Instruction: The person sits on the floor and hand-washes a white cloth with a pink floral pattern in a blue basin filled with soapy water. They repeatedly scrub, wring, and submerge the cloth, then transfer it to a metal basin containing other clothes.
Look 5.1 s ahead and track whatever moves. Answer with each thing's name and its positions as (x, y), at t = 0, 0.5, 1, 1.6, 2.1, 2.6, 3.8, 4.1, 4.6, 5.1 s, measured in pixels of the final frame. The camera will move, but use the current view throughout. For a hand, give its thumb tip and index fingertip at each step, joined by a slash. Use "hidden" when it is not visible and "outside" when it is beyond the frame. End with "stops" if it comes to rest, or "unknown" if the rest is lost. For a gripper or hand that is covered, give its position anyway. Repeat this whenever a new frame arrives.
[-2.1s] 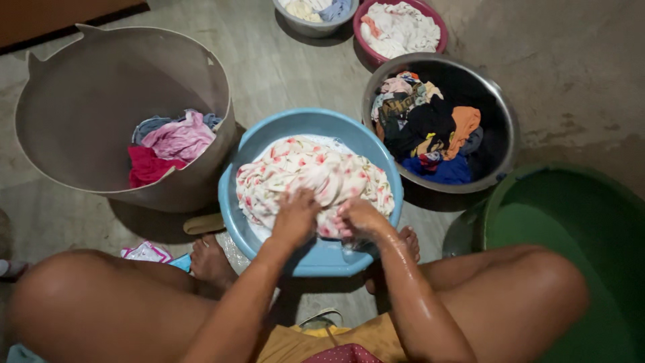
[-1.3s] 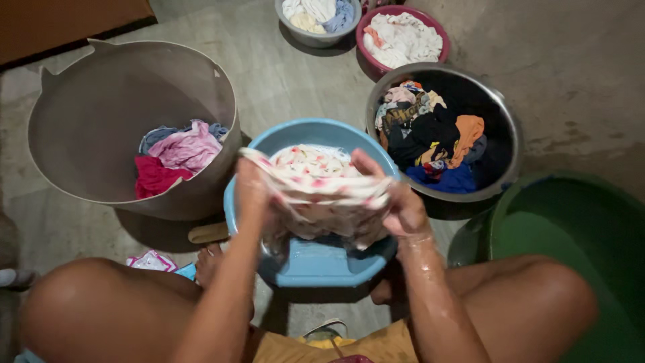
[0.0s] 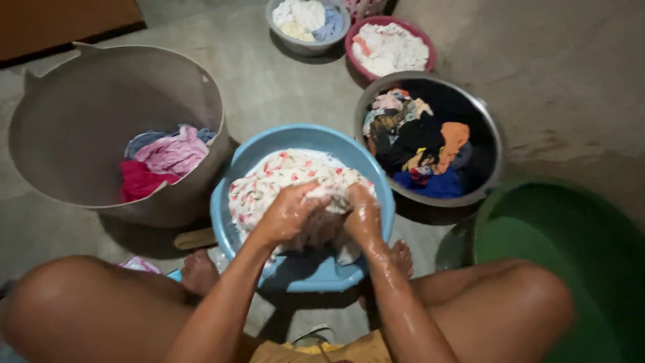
white cloth with pink floral pattern: (302, 204) (300, 206) (294, 200) (307, 207) (307, 215) (309, 212) (311, 205) (310, 206) (309, 217) (312, 211)
left hand: (318, 200)/(323, 198) (246, 177)/(254, 179) (315, 213)/(309, 208) (284, 195)/(279, 194) (380, 263)/(374, 264) (281, 206)/(284, 190) (364, 237)/(354, 242) (328, 213)/(321, 215) (247, 194)/(251, 194) (378, 259)/(359, 251)
right hand: (353, 203)/(346, 188) (361, 187)/(334, 176) (362, 185)/(348, 191) (311, 227)/(312, 230) (332, 206)/(317, 209) (344, 193)/(335, 193) (351, 188)/(340, 199) (364, 176)/(359, 197) (337, 232)/(339, 224) (355, 198)/(335, 198)

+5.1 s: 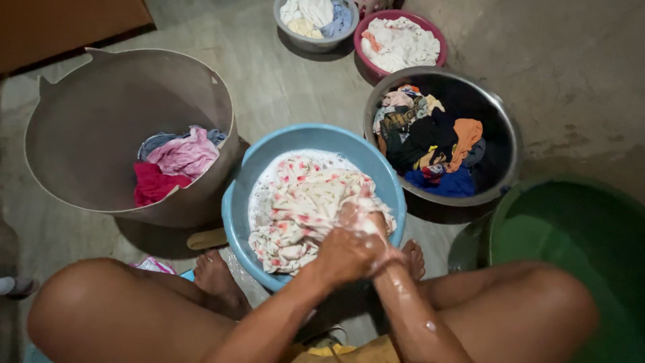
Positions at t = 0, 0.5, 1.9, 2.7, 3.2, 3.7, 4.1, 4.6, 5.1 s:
left hand: (383, 259)/(364, 251) (325, 207)/(323, 201) (333, 212)/(326, 214) (254, 168)/(261, 169) (373, 247)/(362, 246) (348, 216)/(342, 218) (273, 197)/(270, 210) (282, 207)/(279, 211) (295, 190)/(301, 177)
right hand: (360, 197)/(339, 197) (333, 233)/(335, 219) (355, 205)/(347, 209) (306, 224)/(314, 214) (362, 188)/(339, 184) (351, 198)/(334, 193) (378, 180)/(381, 174) (331, 222)/(340, 200) (372, 173)/(351, 163)

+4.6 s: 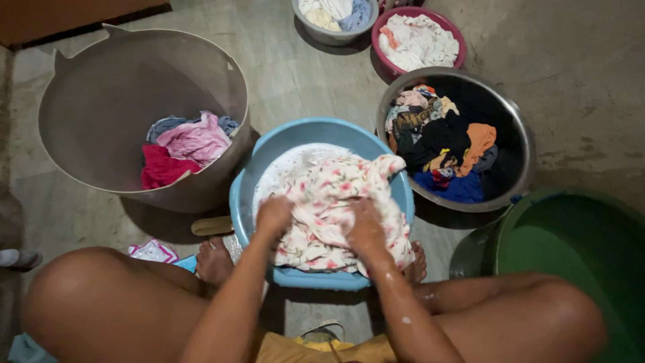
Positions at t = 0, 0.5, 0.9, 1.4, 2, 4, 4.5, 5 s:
white cloth with pink floral pattern: (336, 210) (340, 207) (329, 206) (338, 209) (322, 205) (319, 208) (327, 210) (313, 212)
left hand: (292, 202)/(288, 206) (308, 186)/(314, 173) (333, 205)/(326, 211) (317, 218)/(323, 208) (257, 155)/(259, 157) (383, 239)/(389, 243) (346, 206)/(345, 212) (223, 147)/(228, 145)
right hand: (341, 221)/(351, 199) (389, 174)/(367, 163) (356, 199)/(345, 192) (374, 195)/(372, 185) (380, 188)/(372, 180) (364, 185)/(362, 185) (364, 183)/(354, 177) (396, 198)/(370, 190)

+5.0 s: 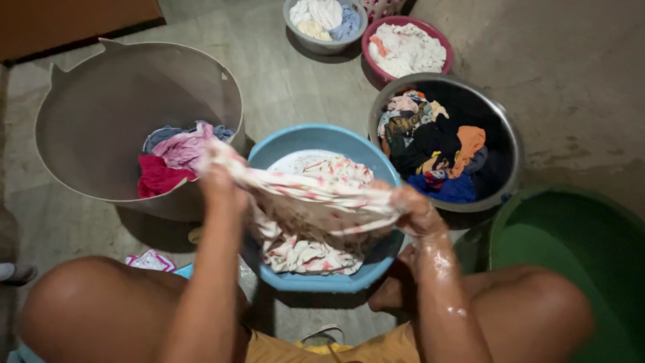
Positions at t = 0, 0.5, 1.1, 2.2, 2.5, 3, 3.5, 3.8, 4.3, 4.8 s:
white cloth with pink floral pattern: (312, 210) (320, 208) (330, 210) (326, 204) (319, 201) (323, 213) (307, 206) (328, 208) stops
left hand: (223, 147)/(229, 146) (372, 233)/(367, 225) (336, 234)/(336, 230) (363, 224)/(361, 220) (341, 213)/(332, 211) (308, 193)/(315, 192) (212, 140)/(221, 134) (340, 194)/(343, 190) (359, 230)/(354, 232) (335, 212)/(343, 217)
right hand: (392, 194)/(367, 188) (359, 195)/(339, 193) (378, 166)/(358, 169) (362, 188)/(342, 188) (353, 191)/(335, 193) (356, 198)/(348, 205) (380, 246)/(379, 235) (380, 185)/(357, 167) (350, 196)/(332, 191) (374, 163)/(354, 181)

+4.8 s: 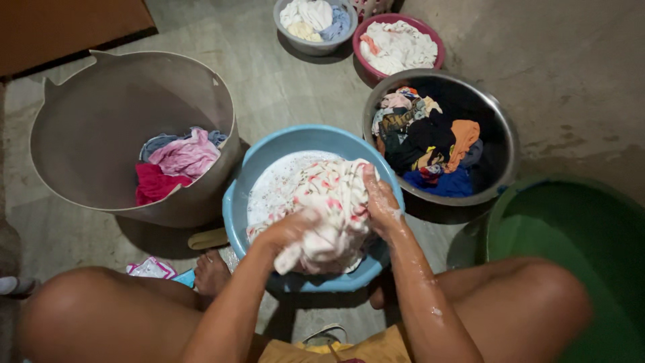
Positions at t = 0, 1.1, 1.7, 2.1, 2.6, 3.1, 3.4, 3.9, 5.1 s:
white cloth with pink floral pattern: (322, 215) (306, 216) (322, 198) (294, 213) (326, 204) (322, 211) (320, 214) (312, 212) (315, 210)
left hand: (329, 218)/(337, 223) (259, 174)/(266, 163) (236, 159)/(241, 148) (197, 151)/(202, 140) (290, 176)/(299, 175) (341, 238)/(333, 238) (338, 215)/(328, 223) (319, 193)/(321, 181) (260, 157)/(266, 151)
right hand: (366, 167)/(347, 186) (334, 241)/(334, 212) (444, 172)/(419, 163) (362, 233)/(356, 218) (412, 180)/(363, 167) (344, 200)/(321, 203) (354, 186)/(334, 187) (355, 180)/(342, 170) (402, 165)/(362, 166)

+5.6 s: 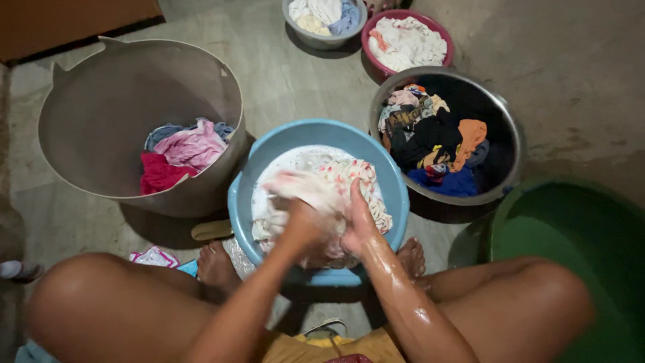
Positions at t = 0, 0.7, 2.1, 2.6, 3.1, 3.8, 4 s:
left hand: (337, 219)/(330, 211) (274, 130)/(289, 135) (378, 240)/(355, 243) (346, 198)/(342, 203) (316, 222)/(315, 213) (260, 166)/(273, 166) (316, 216)/(310, 210)
right hand: (358, 178)/(312, 185) (323, 251)/(322, 239) (355, 192)/(327, 197) (350, 186)/(318, 196) (353, 205)/(353, 188) (398, 173)/(361, 166) (334, 220)/(330, 218)

